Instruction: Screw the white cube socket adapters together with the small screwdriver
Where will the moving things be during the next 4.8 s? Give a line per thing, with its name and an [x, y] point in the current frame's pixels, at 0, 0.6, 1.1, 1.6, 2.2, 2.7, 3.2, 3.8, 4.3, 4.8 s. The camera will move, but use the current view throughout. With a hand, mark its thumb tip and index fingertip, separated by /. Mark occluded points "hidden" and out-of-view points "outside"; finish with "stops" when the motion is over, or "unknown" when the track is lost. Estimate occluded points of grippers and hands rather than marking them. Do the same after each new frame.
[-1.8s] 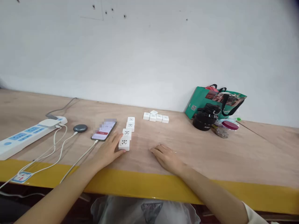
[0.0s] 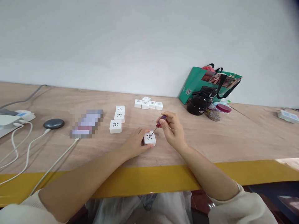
small purple and red screwdriver: [159, 124] [157, 124] [158, 124] [158, 123] [159, 123] [160, 123] [162, 131] [184, 126] [188, 124] [173, 122]
white cube socket adapter shell: [150, 139] [150, 139] [150, 138] [150, 138] [150, 137] [150, 137] [149, 133] [176, 124] [179, 120] [169, 120]
white socket base with metal contacts: hidden hidden hidden hidden hidden hidden [150, 143] [150, 140] [148, 136] [146, 127]
left hand: [151, 146]/[152, 133] [152, 145]/[153, 133] [153, 146]/[153, 133] [153, 145]/[153, 133] [153, 143]/[153, 132] [153, 144]/[153, 132] [152, 134]/[150, 127] [154, 146]/[154, 135] [149, 138]/[151, 131] [147, 129]/[149, 121]
right hand: [161, 122]/[161, 116] [160, 123]/[159, 113] [158, 124]/[156, 113] [160, 122]/[157, 112] [159, 123]/[159, 111] [160, 123]/[163, 113] [154, 137]/[150, 128] [176, 120]/[178, 124] [180, 116]/[182, 121] [169, 123]/[168, 119]

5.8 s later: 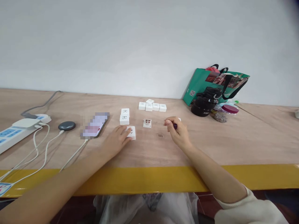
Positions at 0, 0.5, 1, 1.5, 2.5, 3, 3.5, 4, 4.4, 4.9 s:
small purple and red screwdriver: [174, 125] [174, 130] [173, 132] [170, 133] [164, 128] [164, 129] [165, 127] [168, 132] [163, 139] [184, 126]
white cube socket adapter shell: [131, 133] [160, 142] [160, 142] [160, 142] [158, 142] [158, 142] [158, 142] [156, 139] [153, 137] [177, 129]
left hand: [132, 137]/[132, 130] [161, 149]/[162, 140] [161, 149]/[162, 139] [162, 149]/[162, 140] [160, 151]/[162, 140] [161, 150]/[162, 139] [161, 150]/[162, 139] [160, 145]/[158, 133] [156, 136]/[153, 128] [160, 152]/[160, 138]
right hand: [167, 121]/[166, 124] [180, 115]/[177, 125] [179, 118]/[176, 127] [178, 123]/[167, 123] [162, 129]/[162, 122] [165, 129]/[165, 120] [163, 128]/[162, 118] [162, 136]/[157, 131] [155, 142]/[151, 133] [177, 127]/[175, 126]

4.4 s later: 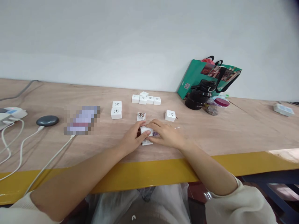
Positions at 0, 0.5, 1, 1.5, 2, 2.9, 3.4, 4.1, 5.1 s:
small purple and red screwdriver: [156, 133] [177, 120] [187, 116] [189, 113] [171, 127] [166, 127] [166, 136] [161, 126] [160, 126]
white cube socket adapter shell: [147, 132] [171, 123] [180, 120] [178, 116] [165, 123] [167, 118] stops
white cube socket adapter shell: [116, 113] [116, 113] [116, 113] [116, 113] [117, 114] [155, 141] stops
white socket base with metal contacts: [147, 142] [149, 140] [142, 120] [141, 117] stops
left hand: [149, 131]/[146, 122] [153, 147]/[153, 132] [143, 123]/[144, 116] [134, 116]/[132, 107] [116, 118]/[114, 113] [150, 150]/[149, 140] [149, 149]/[149, 140] [153, 148]/[151, 140] [153, 147]/[152, 140]
right hand: [148, 137]/[144, 128] [170, 121]/[169, 120] [179, 118]/[180, 120] [179, 112]/[181, 115] [167, 126]/[166, 126] [172, 112]/[167, 125] [167, 128]/[166, 138] [158, 125]/[158, 113] [162, 125]/[159, 115]

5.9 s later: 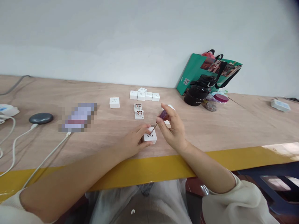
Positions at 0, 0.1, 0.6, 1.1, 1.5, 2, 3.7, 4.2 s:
small purple and red screwdriver: [160, 119] [160, 121] [158, 121] [166, 118] [171, 116] [190, 115] [189, 110] [166, 123]
white cube socket adapter shell: [150, 136] [150, 136] [150, 135] [147, 130] [160, 115] [180, 113] [183, 110] [182, 110]
white cube socket adapter shell: [114, 102] [114, 102] [114, 102] [114, 102] [114, 102] [114, 102] [116, 117] [150, 140]
white socket base with metal contacts: hidden hidden hidden [148, 140] [148, 137] [141, 124] [138, 120] [138, 120]
left hand: [152, 143]/[150, 135] [151, 143]/[150, 135] [151, 142]/[150, 135] [149, 131]/[147, 127] [150, 137]/[147, 122] [142, 128]/[144, 121] [116, 124]/[119, 116] [150, 148]/[151, 133]
right hand: [160, 120]/[161, 104] [163, 120]/[163, 102] [160, 120]/[159, 110] [156, 128]/[152, 119] [165, 117]/[164, 116] [182, 110]/[183, 116] [181, 109]/[186, 109] [170, 107]/[168, 117]

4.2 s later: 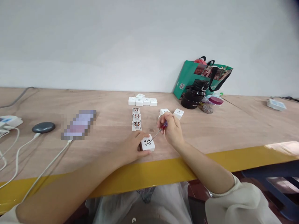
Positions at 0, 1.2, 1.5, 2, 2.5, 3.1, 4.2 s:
small purple and red screwdriver: [163, 127] [155, 129] [154, 128] [153, 129] [155, 126] [154, 126] [161, 131]
white cube socket adapter shell: [148, 144] [148, 144] [147, 144] [147, 143] [147, 143] [147, 142] [141, 137]
left hand: [149, 152]/[150, 137] [149, 151]/[151, 142] [150, 151]/[151, 142] [149, 151]/[148, 144] [149, 151]/[147, 144] [147, 150]/[147, 142] [145, 143]/[142, 131]
right hand: [166, 111]/[164, 122] [162, 123]/[159, 117] [154, 129]/[154, 119] [153, 130]/[154, 123] [154, 128]/[157, 114] [153, 127]/[153, 114] [151, 134]/[149, 128]

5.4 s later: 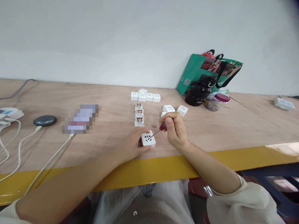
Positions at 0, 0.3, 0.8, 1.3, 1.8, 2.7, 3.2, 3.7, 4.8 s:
small purple and red screwdriver: [162, 127] [158, 127] [158, 125] [161, 124] [157, 123] [168, 126] [178, 113] [190, 116] hidden
white cube socket adapter shell: [149, 139] [149, 139] [149, 139] [149, 138] [147, 137] [141, 128] [169, 113] [181, 114] hidden
white socket base with metal contacts: hidden hidden hidden hidden hidden [142, 137] [140, 134] [140, 134] [140, 131]
left hand: [149, 147]/[150, 134] [150, 149]/[150, 134] [150, 147]/[150, 133] [150, 146]/[150, 133] [149, 144]/[149, 132] [144, 132]/[142, 123] [146, 134]/[144, 121] [143, 140]/[144, 127] [145, 139]/[143, 124]
right hand: [166, 120]/[163, 121] [161, 123]/[159, 116] [160, 125]/[161, 114] [161, 124]/[161, 110] [161, 123]/[162, 112] [157, 127]/[155, 120] [168, 115]/[168, 114] [179, 109]/[183, 115] unknown

